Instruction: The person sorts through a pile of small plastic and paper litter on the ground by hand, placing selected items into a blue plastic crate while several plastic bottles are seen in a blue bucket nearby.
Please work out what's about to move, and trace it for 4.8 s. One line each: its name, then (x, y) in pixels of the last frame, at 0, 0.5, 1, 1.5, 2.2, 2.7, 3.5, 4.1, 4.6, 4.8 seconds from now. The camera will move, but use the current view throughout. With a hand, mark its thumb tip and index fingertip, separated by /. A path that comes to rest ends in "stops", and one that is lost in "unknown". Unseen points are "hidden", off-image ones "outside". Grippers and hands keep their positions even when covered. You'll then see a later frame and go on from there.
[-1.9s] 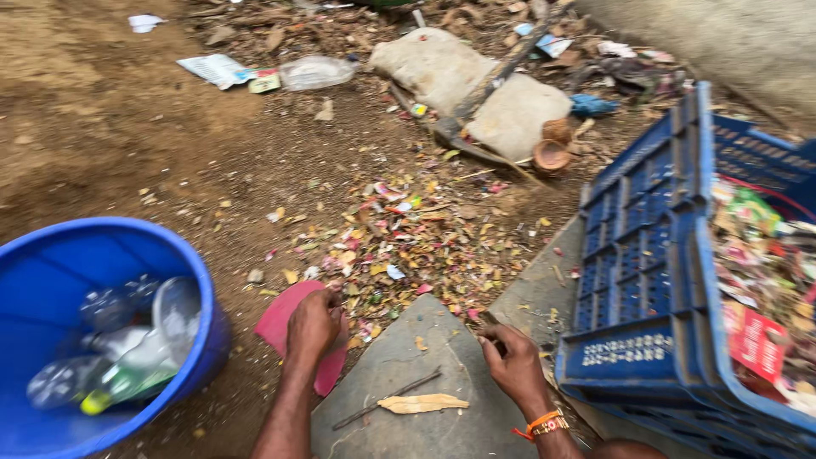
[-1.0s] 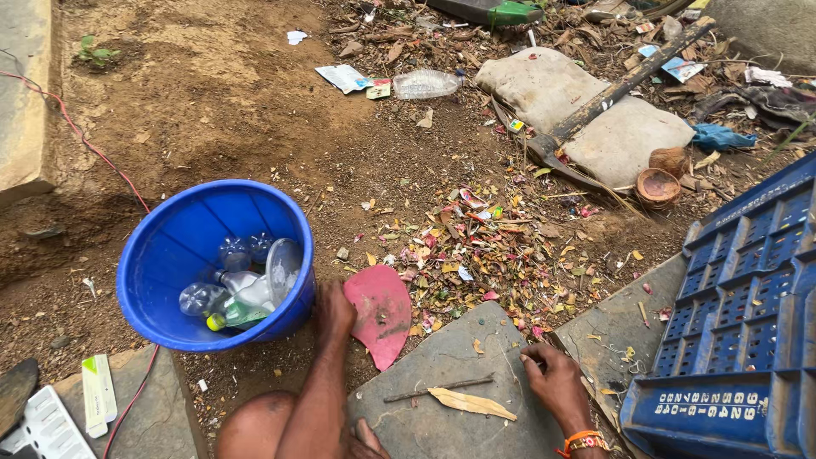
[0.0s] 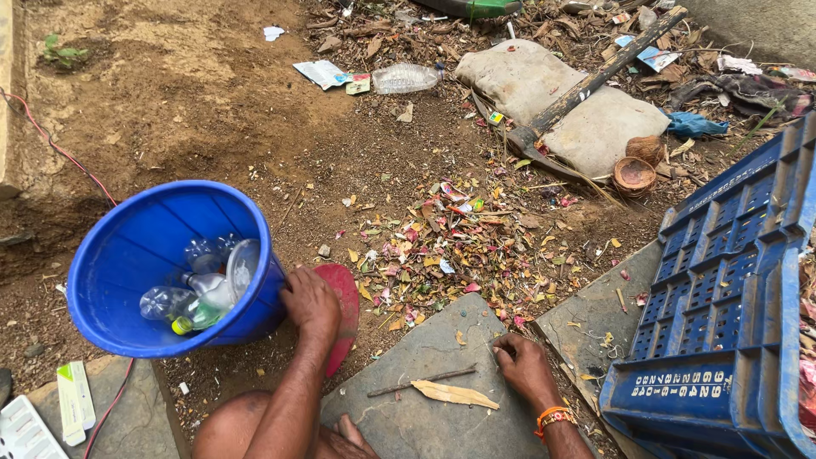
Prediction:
pink plastic scraper: (342, 312) (327, 285) (293, 291) stops
handful of leaf and paper scraps: hidden hidden hidden hidden hidden hidden (410, 300) (601, 223) outside hidden
left hand: (333, 289)/(304, 270) (359, 291)/(342, 276) (346, 250)/(352, 240) (339, 232)/(341, 223) (355, 242)/(358, 235) (366, 249)/(367, 239) (373, 257)/(372, 246) (368, 269)/(362, 258) stops
right hand: (500, 352)/(497, 345) (470, 346)/(468, 340) (383, 270)/(381, 266) (372, 264)/(371, 261) (381, 310)/(374, 266) (400, 303)/(401, 298) (417, 300)/(413, 294) (602, 228)/(600, 222) outside outside

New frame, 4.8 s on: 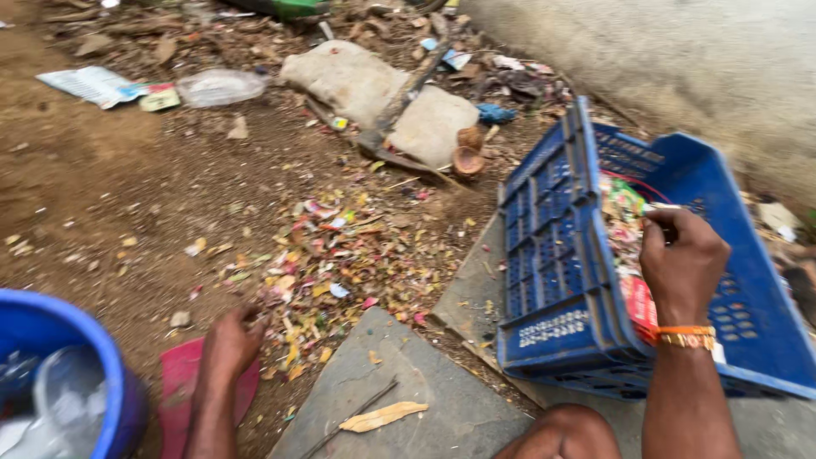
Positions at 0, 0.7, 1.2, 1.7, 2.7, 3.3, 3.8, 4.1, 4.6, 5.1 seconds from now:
handful of leaf and paper scraps: hidden hidden hidden hidden (344, 311) (610, 217) hidden hidden hidden hidden
right hand: (652, 220)/(650, 216) (295, 374)/(281, 351) (319, 333)/(319, 327) (310, 348)/(305, 322) (342, 315)/(341, 312) (608, 213)/(610, 209) (646, 211)/(645, 204) (470, 271)/(464, 260) (285, 375)/(268, 358) (289, 309)/(288, 302)

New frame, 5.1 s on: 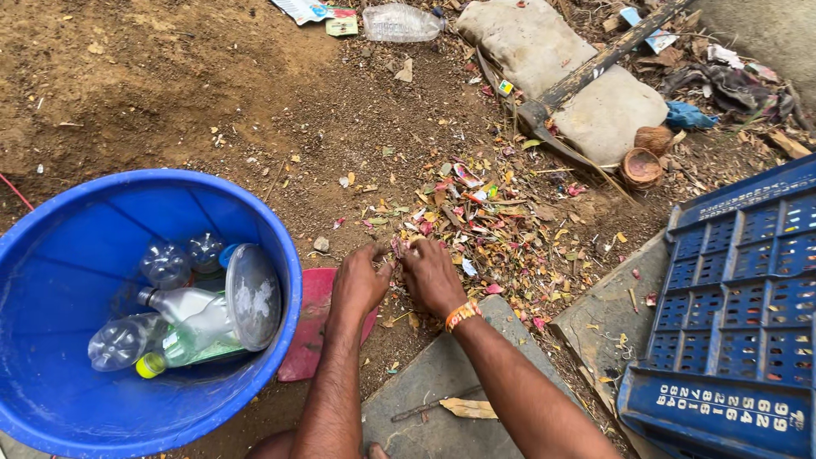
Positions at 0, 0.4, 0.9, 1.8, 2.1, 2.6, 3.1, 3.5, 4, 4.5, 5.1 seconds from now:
handful of leaf and paper scraps: hidden hidden hidden (424, 275) (445, 271) (602, 241) outside hidden hidden hidden hidden
left hand: (390, 267)/(382, 250) (389, 268)/(380, 250) (389, 266)/(382, 251) (391, 265)/(383, 250) (390, 268)/(385, 251) (383, 271)/(375, 253) (376, 281)/(373, 264) (382, 278)/(375, 262) (387, 278)/(381, 261) stops
right hand: (409, 272)/(409, 264) (403, 259)/(396, 247) (432, 298)/(425, 291) (439, 282)/(429, 271) (446, 274)/(444, 257) (616, 241)/(616, 226) outside outside (464, 331)/(467, 305) (428, 318)/(424, 293) (398, 296)/(412, 267)

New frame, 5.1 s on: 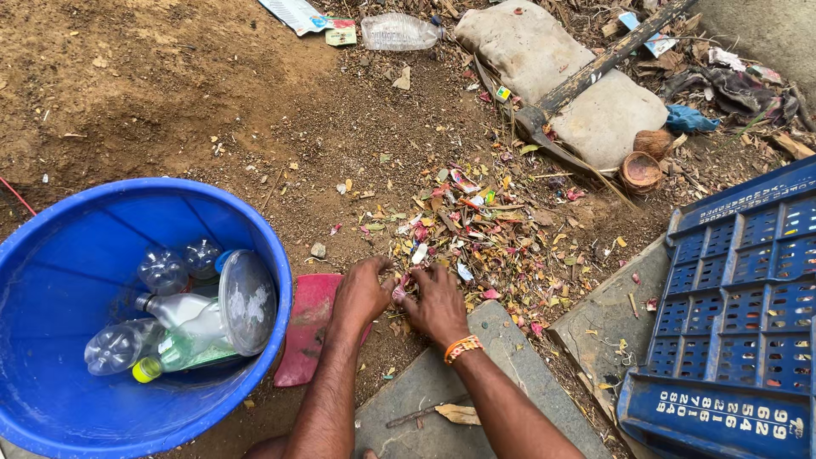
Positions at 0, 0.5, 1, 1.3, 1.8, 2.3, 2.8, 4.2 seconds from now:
handful of leaf and paper scraps: hidden hidden hidden (407, 284) (433, 282) (585, 229) outside hidden
left hand: (394, 281)/(387, 263) (395, 280)/(388, 263) (394, 280)/(388, 263) (395, 279)/(387, 263) (393, 279)/(387, 262) (393, 278)/(387, 262) (390, 280)/(386, 266) (505, 309)/(511, 291)
right hand: (403, 300)/(416, 271) (414, 294)/(415, 286) (412, 310)/(406, 290) (417, 301)/(411, 292) (432, 287)/(431, 278) (598, 238)/(597, 219) outside (530, 367)/(531, 358)

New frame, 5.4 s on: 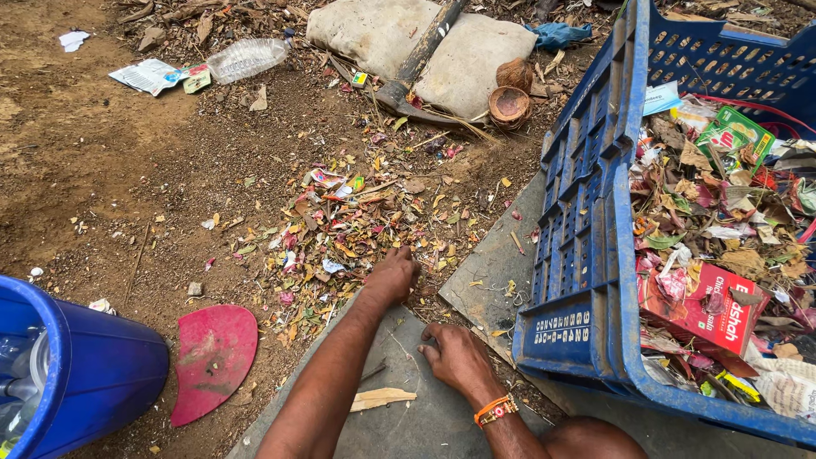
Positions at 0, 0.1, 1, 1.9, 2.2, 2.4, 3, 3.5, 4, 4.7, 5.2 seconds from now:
handful of leaf and paper scraps: hidden hidden (402, 253) (494, 177) (686, 212) hidden hidden hidden hidden hidden hidden
pinch of dry leaf scraps: hidden hidden hidden hidden hidden hidden hidden hidden (407, 267) (518, 180) hidden
left hand: (407, 291)/(419, 274) (404, 283)/(414, 271) (392, 274)/(411, 267) (504, 191)/(507, 186) (677, 214)/(694, 206) (689, 250)/(738, 220) (399, 262)/(407, 257) (412, 285)/(417, 271) (416, 286)/(418, 272) (513, 193)/(514, 182) (417, 237)/(410, 230)
right hand: (421, 351)/(427, 339) (421, 350)/(427, 338) (418, 351)/(424, 340) (418, 352)/(423, 341) (427, 348)/(427, 327) (426, 343)/(425, 323) (419, 353)/(420, 343) (420, 350)/(423, 340) (422, 350)/(424, 340) (418, 350)/(420, 340) (424, 345)/(429, 337)

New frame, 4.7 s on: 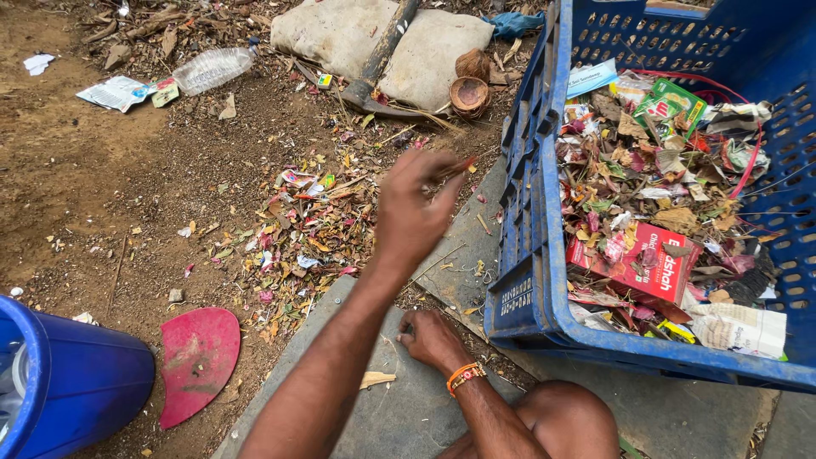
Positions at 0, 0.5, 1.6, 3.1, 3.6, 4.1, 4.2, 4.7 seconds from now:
left hand: (461, 180)/(461, 169) (388, 231)/(382, 225) (334, 289)/(333, 293) (342, 292)/(342, 297) stops
right hand: (401, 340)/(404, 332) (407, 335)/(412, 328) (410, 310)/(414, 281) (463, 230)/(498, 210) (483, 212)/(504, 193) (496, 252)/(497, 234) (499, 255)/(500, 237) (453, 272)/(462, 269)

